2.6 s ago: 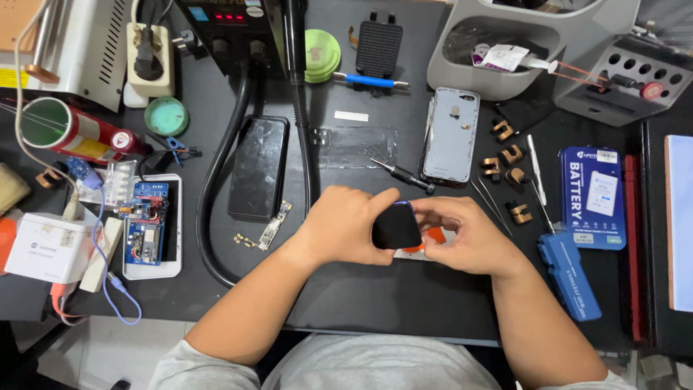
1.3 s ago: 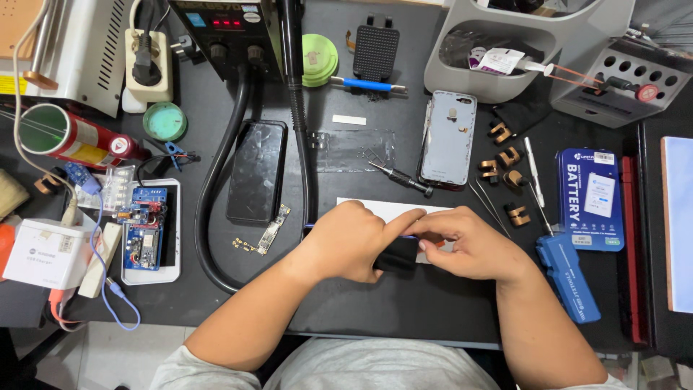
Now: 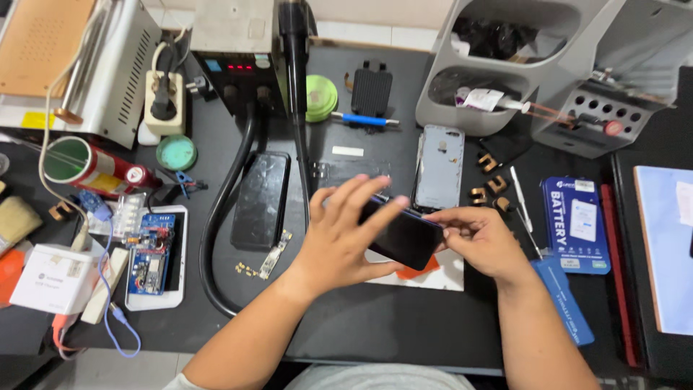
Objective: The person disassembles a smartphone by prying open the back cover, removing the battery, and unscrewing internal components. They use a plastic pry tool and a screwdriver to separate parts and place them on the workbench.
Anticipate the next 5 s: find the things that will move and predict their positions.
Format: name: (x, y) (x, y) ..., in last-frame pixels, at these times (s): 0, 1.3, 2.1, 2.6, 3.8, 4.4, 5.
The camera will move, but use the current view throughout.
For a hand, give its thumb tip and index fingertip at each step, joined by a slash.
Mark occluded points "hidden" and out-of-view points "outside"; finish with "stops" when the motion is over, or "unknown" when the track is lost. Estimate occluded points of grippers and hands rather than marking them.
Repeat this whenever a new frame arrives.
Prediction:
smartphone body with screen and battery: (397, 233) (364, 196) (367, 201) (379, 206) (394, 219) (396, 220) (367, 213)
blue phone housing frame: (403, 211) (384, 197) (385, 202) (401, 205) (416, 192) (418, 193) (381, 215)
left hand: (398, 267)/(399, 203) (390, 233)/(341, 157) (388, 240)/(346, 163) (386, 247)/(357, 164) (376, 255)/(390, 178) (375, 260)/(390, 180) (392, 248)/(363, 166)
right hand: (444, 233)/(427, 219) (391, 256)/(387, 225) (389, 260)/(389, 231) (409, 244)/(420, 197) (435, 226)/(425, 203) (438, 228)/(428, 213) (406, 238)/(398, 223)

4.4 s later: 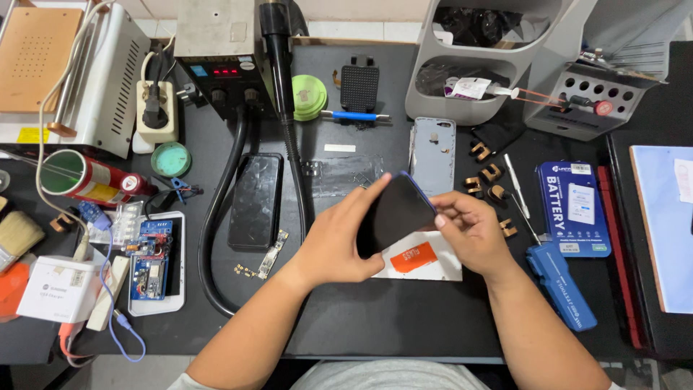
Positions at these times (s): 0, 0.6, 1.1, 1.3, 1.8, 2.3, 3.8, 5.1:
smartphone body with screen and battery: (394, 214) (364, 209) (366, 210) (369, 210) (348, 205) (376, 234) (378, 229) (384, 248)
blue phone housing frame: (415, 186) (378, 210) (381, 211) (384, 211) (342, 205) (369, 231) (382, 227) (387, 246)
orange plastic pry card: (413, 257) (413, 257) (413, 257) (413, 257) (413, 257) (413, 257) (413, 257) (434, 173)
black and silver motherboard cover: hidden hidden hidden hidden (356, 168) (400, 204) (410, 225) (413, 246)
left hand: (375, 255)/(385, 175) (391, 243)/(357, 163) (390, 240)/(359, 162) (393, 247)/(363, 163) (318, 184)/(375, 191) (363, 204)/(407, 220) (379, 254)/(387, 204) (376, 273)/(392, 221)
right hand: (437, 220)/(426, 206) (405, 232)/(397, 218) (400, 239)/(392, 226) (402, 247)/(395, 247) (432, 245)/(439, 245) (424, 239)/(443, 181) (404, 255)/(404, 201) (442, 159)/(450, 153)

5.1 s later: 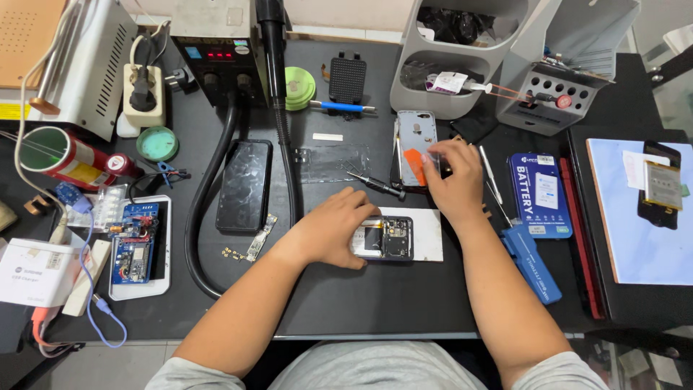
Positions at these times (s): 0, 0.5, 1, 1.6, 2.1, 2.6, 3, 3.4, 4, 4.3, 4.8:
blue phone housing frame: (370, 238) (367, 238) (366, 232) (374, 204) (382, 183) (374, 183) stops
left hand: (359, 263)/(375, 213) (357, 268)/(374, 217) (352, 253)/(362, 214) (358, 210)/(353, 197) (353, 192)/(358, 176) (347, 189)/(356, 172) (409, 215)/(412, 186) (481, 196)/(476, 181) (485, 259)/(482, 251) (386, 201)/(359, 203) (374, 214)/(354, 209)
right hand: (422, 153)/(429, 148) outside unknown

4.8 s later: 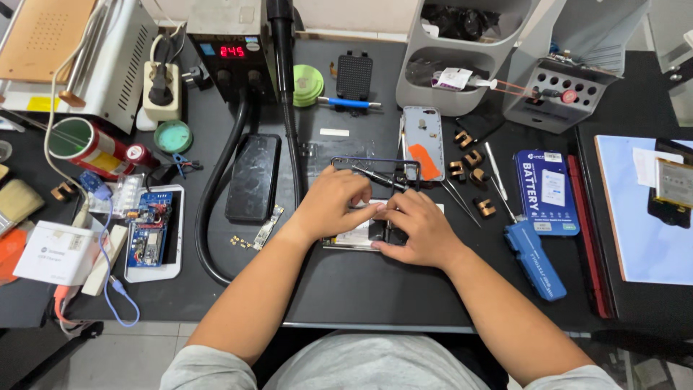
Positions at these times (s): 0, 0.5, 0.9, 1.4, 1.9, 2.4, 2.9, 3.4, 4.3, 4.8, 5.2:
black and silver motherboard cover: (391, 232) (401, 221) (410, 205) (393, 181) (413, 177) (408, 181) (405, 186) stops
left hand: (380, 210)/(360, 205) (379, 229)/(365, 201) (384, 218)/(379, 184) (381, 192)/(379, 185) (364, 183)/(357, 158) (344, 170)/(346, 146) (337, 173)/(347, 148) (333, 179)/(345, 153) stops
right hand: (378, 246)/(381, 217) (392, 233)/(398, 205) (416, 202)/(424, 186) (404, 205)/(410, 182) (421, 183)/(426, 173) (419, 181)/(424, 169) (418, 182)/(420, 169) (409, 194)/(420, 164) (413, 191)/(423, 165) stops

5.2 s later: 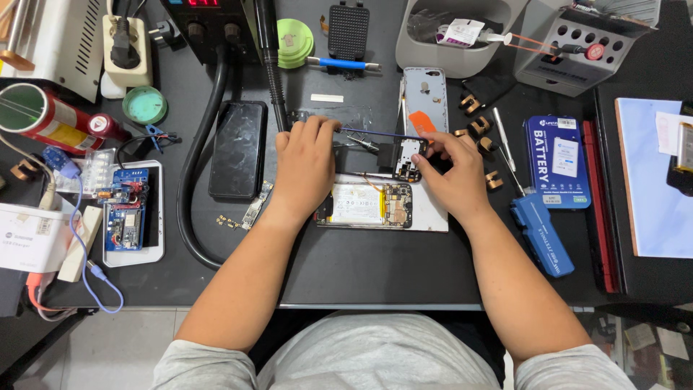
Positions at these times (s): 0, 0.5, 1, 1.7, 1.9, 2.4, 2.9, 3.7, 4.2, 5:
left hand: (324, 149)/(338, 124) (324, 151)/(338, 124) (324, 152)/(335, 120) (336, 141)/(344, 126) (334, 139)/(340, 125) (333, 136)/(338, 125) (335, 138)/(338, 126) (346, 151)/(350, 135) (350, 145)/(347, 142) (342, 144)/(336, 141)
right hand: (416, 159)/(423, 136) (415, 159)/(423, 138) (428, 147)/(443, 128) (515, 127)/(520, 135) (510, 141)/(522, 145) (526, 125)/(533, 127) (491, 129)/(500, 130) (441, 148)/(450, 138) (440, 148)/(447, 139) (423, 162)/(439, 137)

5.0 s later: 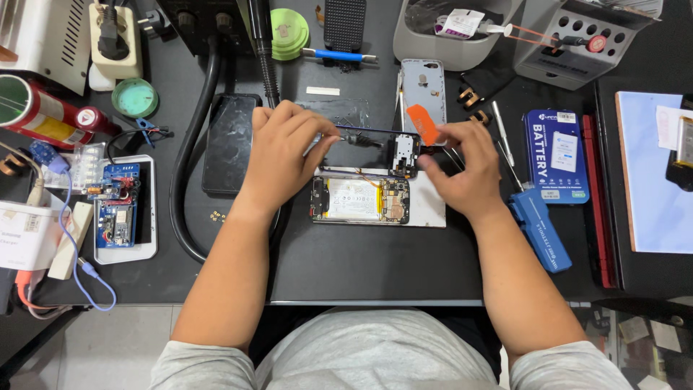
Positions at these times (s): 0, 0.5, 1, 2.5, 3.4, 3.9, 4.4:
blue phone housing frame: (370, 152) (369, 152) (371, 151) (371, 151) (369, 156) (369, 156) (322, 120)
black and silver motherboard cover: (403, 154) (402, 154) (403, 156) (403, 156) (399, 157) (398, 156) (349, 121)
black precision screwdriver: (363, 141) (355, 116) (433, 153) (439, 144) stops
left hand: (338, 138)/(332, 136) (333, 133)/(332, 128) (383, 176)/(381, 158) (380, 193)/(379, 191) (358, 163)/(365, 124) (363, 185)/(372, 133) (322, 151)/(331, 93)
right hand: (421, 157)/(437, 132) (397, 172)/(413, 135) (424, 153)/(425, 136) (430, 147)/(433, 130) stops

